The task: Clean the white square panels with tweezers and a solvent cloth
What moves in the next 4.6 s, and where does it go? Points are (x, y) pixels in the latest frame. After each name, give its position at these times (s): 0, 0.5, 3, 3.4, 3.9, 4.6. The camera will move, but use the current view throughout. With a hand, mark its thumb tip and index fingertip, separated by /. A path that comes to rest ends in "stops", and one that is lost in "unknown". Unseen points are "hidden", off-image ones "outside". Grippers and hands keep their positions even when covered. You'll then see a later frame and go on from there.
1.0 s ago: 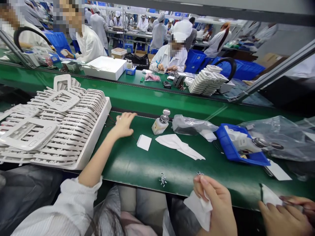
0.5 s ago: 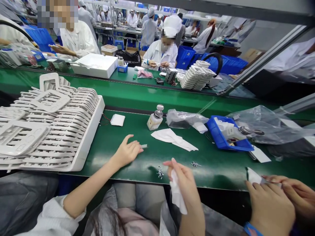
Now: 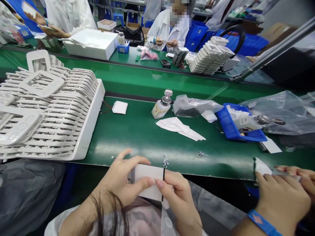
white square panel: (149, 182) (142, 182) (142, 182) (142, 183) (145, 179) (146, 177)
white cleaning cloth: (166, 202) (173, 179) hidden (167, 193) (167, 191) (165, 190)
left hand: (151, 177)/(145, 162) (144, 176)/(143, 181) (140, 182)/(145, 174) (137, 181)/(148, 176) (138, 176)/(148, 176) (140, 174)/(151, 174)
right hand: (155, 179)/(155, 193) (161, 173)/(156, 168) unknown

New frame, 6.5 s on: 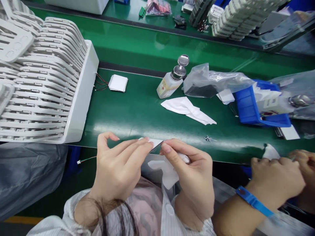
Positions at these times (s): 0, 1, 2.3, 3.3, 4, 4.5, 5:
white square panel: (152, 143) (153, 144) (152, 163) (155, 166) (156, 165) (158, 164) (158, 162)
white cleaning cloth: (168, 169) (167, 168) (172, 178) hidden hidden hidden (169, 175)
left hand: (138, 146)/(152, 146) (146, 150)/(154, 148) (148, 162)/(158, 162) (151, 162)/(161, 161) (151, 161)/(159, 161) (153, 162)/(163, 163) (154, 161)/(165, 161)
right hand: (162, 146)/(160, 148) (163, 145)/(163, 152) (165, 158)/(161, 162) unknown

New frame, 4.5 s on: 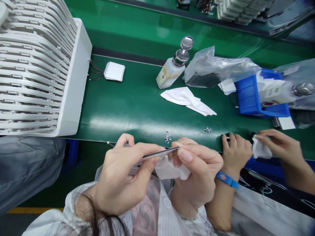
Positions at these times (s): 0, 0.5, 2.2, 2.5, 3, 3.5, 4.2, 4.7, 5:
white square panel: (158, 155) (158, 153) (162, 154) (160, 153) (158, 142) (159, 135) stops
white cleaning cloth: hidden (170, 166) (171, 164) (173, 163) (174, 159) (173, 164) (173, 164) (174, 164) (172, 163)
left hand: (153, 153)/(164, 153) (154, 152)/(167, 151) (156, 151)/(168, 152) (155, 151)/(168, 151) (149, 141)/(162, 141) (144, 137)/(161, 138) (145, 137)/(160, 139) (147, 136)/(162, 140) (147, 135)/(161, 138)

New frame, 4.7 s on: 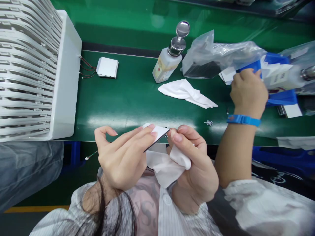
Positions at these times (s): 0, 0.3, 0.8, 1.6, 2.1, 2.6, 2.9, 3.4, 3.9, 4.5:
white square panel: (155, 132) (154, 132) (153, 131) (152, 133) (151, 132) (150, 131) (151, 132) (153, 149) (142, 144) (146, 148)
white cleaning cloth: (170, 165) (168, 163) (168, 162) (171, 161) (171, 159) (170, 158) (168, 159) (166, 164) (169, 155) (172, 155)
left hand: (141, 135)/(156, 139) (141, 134)/(156, 137) (147, 138)/(155, 136) (139, 134)/(155, 137) (146, 139)/(154, 136) (146, 138)/(156, 136) (147, 139)/(156, 137) (143, 146)/(156, 147) (141, 144)/(148, 137) (137, 148)/(146, 148)
right hand: (171, 134)/(181, 131) (170, 133)/(180, 128) (168, 133)/(182, 131) (164, 134)/(163, 136) (163, 133)/(163, 142) (163, 134)/(163, 145) (164, 135)/(166, 144) (167, 146)/(171, 150) (167, 140)/(165, 134) (154, 146)/(153, 153)

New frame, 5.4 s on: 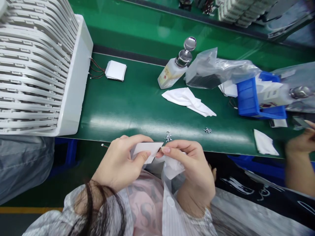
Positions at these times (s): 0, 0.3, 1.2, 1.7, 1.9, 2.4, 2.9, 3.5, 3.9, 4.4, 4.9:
white square panel: (148, 151) (147, 156) (145, 158) (138, 153) (136, 151) (133, 146) (111, 123) (115, 120) (117, 119) stops
white cleaning cloth: (173, 167) (174, 168) (179, 175) (179, 173) (179, 174) (180, 169) (196, 173) (184, 147) (182, 146) hidden hidden
thin tape strip: (161, 149) (164, 150) (168, 160) (165, 162) (164, 162) (166, 167) (170, 148) (172, 136) (169, 137) hidden hidden
left hand: (145, 150)/(152, 145) (150, 153)/(154, 147) (151, 154)/(151, 145) (144, 150)/(145, 140) (143, 148)/(142, 138) (140, 142)/(139, 135) (116, 120)/(110, 113) (119, 117)/(113, 111) stops
right hand: (161, 148)/(160, 153) (165, 150)/(165, 155) (172, 160)/(174, 170) (172, 163)/(173, 173) (174, 165)/(175, 175) (181, 169)/(178, 176) (194, 161)/(194, 170) (174, 137)/(170, 138) (171, 139)/(167, 138) (170, 146)/(167, 137) (168, 146)/(166, 138)

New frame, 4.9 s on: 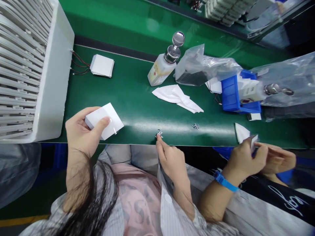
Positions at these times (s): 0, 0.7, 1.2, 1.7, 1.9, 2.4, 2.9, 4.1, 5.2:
white square panel: (105, 121) (106, 127) (110, 142) (118, 144) (121, 136) (130, 110) (135, 104) (129, 106) (136, 116)
white cleaning cloth: hidden hidden (180, 155) (183, 142) (186, 134) (175, 97) (187, 53) (183, 52) (167, 100)
left hand: (108, 118)/(101, 111) (107, 122)/(103, 115) (116, 136)/(112, 126) (124, 136)/(123, 127) (128, 129)/(126, 123) (137, 100)/(134, 100) (145, 93)/(141, 97) (137, 97)/(135, 99) (142, 109)/(145, 109)
right hand: (159, 145)/(158, 137) (163, 139)/(162, 133) (185, 149)/(188, 129) (198, 128)/(203, 113) (196, 106)/(194, 103) (175, 85)/(180, 84) (179, 47)/(175, 48) (177, 40)/(188, 34) (167, 96)/(171, 90)

